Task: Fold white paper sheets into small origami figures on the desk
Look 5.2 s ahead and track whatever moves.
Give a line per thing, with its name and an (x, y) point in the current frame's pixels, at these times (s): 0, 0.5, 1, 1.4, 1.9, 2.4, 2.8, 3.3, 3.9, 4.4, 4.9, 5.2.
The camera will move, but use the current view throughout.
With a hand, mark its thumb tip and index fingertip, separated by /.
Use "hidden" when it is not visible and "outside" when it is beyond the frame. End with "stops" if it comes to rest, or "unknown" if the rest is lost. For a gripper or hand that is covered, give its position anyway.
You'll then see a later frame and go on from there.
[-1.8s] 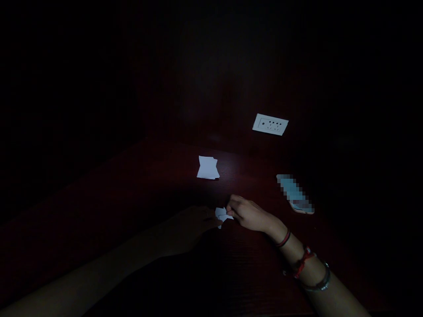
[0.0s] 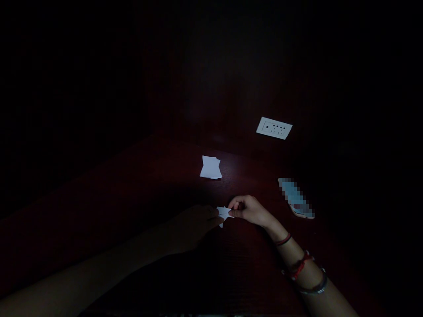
small white origami figure: (224, 214) (225, 213) (224, 214) (226, 216) (228, 217) (228, 220) stops
left hand: (209, 231)/(226, 222) (211, 228)/(227, 224) (206, 226)/(225, 225) (202, 225)/(223, 225) (205, 226)/(225, 223) (208, 227)/(227, 224) (206, 228)/(228, 222) (206, 229)/(226, 224) (205, 229)/(227, 224) (206, 229)/(225, 225) (216, 213)/(220, 211) (219, 220)/(222, 217)
right hand: (230, 215)/(229, 212) (229, 217)/(229, 212) (230, 216)/(229, 212) (233, 218)/(235, 218) (230, 214)/(227, 209) (230, 214)/(226, 216) (231, 216)/(224, 220) (233, 219)/(224, 223) (237, 221)/(223, 220) (241, 218)/(230, 213) (236, 221)/(225, 220) (237, 214)/(228, 206)

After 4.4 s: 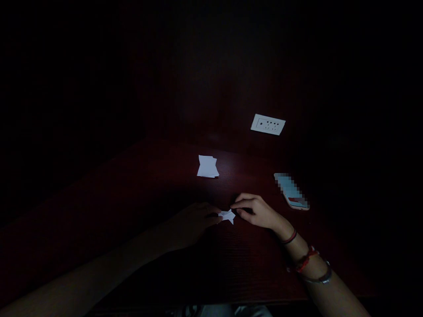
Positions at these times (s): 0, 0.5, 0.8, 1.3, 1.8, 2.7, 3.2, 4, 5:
left hand: (207, 226)/(225, 221) (215, 210)/(219, 208) (218, 217)/(221, 214) (223, 221)/(228, 220) (223, 226)/(228, 227) (225, 231)/(232, 227) (218, 230)/(230, 222) (215, 226)/(228, 220) (214, 227)/(229, 220)
right hand: (240, 213)/(229, 209) (235, 216)/(224, 216) (236, 210)/(226, 203) (230, 214)/(224, 207) (232, 214)/(229, 209) (232, 211)/(229, 213) (235, 219)/(227, 216) (232, 223)/(226, 219) (236, 216)/(234, 217)

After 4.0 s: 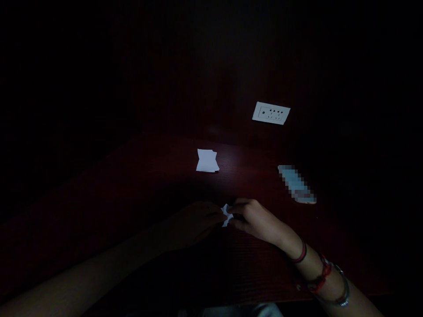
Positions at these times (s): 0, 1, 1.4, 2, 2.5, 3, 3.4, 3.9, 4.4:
right hand: (232, 222)/(226, 217) (236, 215)/(234, 215) (237, 215)/(230, 213) (240, 218)/(233, 219) (245, 211)/(237, 212) (239, 218)/(231, 220) (237, 217)/(229, 213) (238, 209)/(233, 211) (238, 208)/(234, 210)

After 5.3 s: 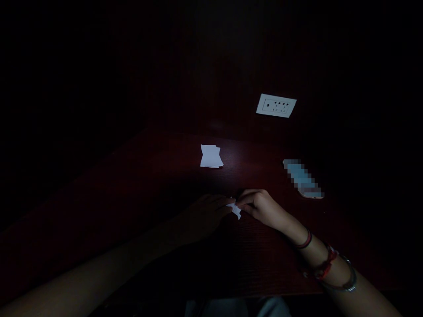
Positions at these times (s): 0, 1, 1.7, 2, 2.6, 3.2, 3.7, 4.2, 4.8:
small white origami figure: (235, 210) (236, 208) (237, 211) (236, 209) (230, 208) (236, 194) (235, 203) (243, 190) (243, 189)
left hand: (221, 217)/(235, 209) (221, 214)/(235, 207) (221, 216)/(238, 208) (222, 215)/(235, 204) (222, 205)/(228, 199) (219, 197)/(226, 190) (223, 203)/(230, 194) (225, 192)/(230, 187) (224, 181)/(229, 179)
right hand: (242, 206)/(233, 209) (245, 209)/(233, 207) (255, 213)/(241, 217) (251, 205)/(240, 202) (237, 223)/(232, 200) (242, 201)/(239, 190) (244, 215)/(238, 193) (248, 197)/(245, 186) (249, 197)/(246, 182)

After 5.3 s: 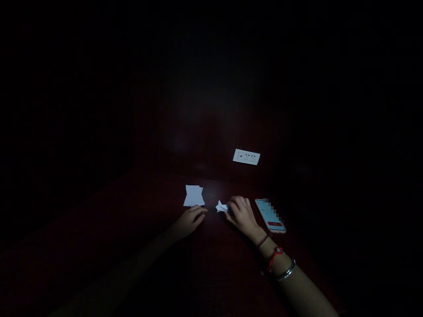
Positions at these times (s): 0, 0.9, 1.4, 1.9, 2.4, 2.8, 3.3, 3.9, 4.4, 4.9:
small white origami figure: (221, 207) (223, 200) (225, 201) (222, 201) (222, 204) (221, 213) (222, 212) (234, 198) (240, 191) hidden
left hand: (204, 215)/(209, 212) (218, 199)/(220, 202) (222, 205)/(223, 206) (219, 203)/(219, 205) (218, 205)/(221, 207) (211, 205)/(215, 204) (216, 215)/(218, 215) (232, 198)/(231, 195) (238, 191)/(237, 188) unknown
right hand: (228, 214)/(226, 206) (227, 203)/(226, 202) (229, 204)/(227, 205) (228, 207)/(227, 205) (228, 208)/(226, 208) (232, 207)/(231, 207) (225, 219)/(226, 215) (240, 202)/(239, 203) unknown

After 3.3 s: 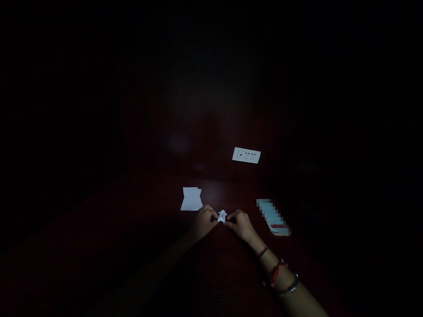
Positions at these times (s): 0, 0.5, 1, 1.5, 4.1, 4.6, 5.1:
small white origami figure: (222, 217) (235, 200) (241, 192) hidden hidden hidden (240, 200)
left hand: (217, 220)/(218, 219) (233, 200)/(232, 197) (239, 191)/(238, 189) unknown
right hand: (227, 223)/(227, 219) (242, 204)/(241, 205) unknown

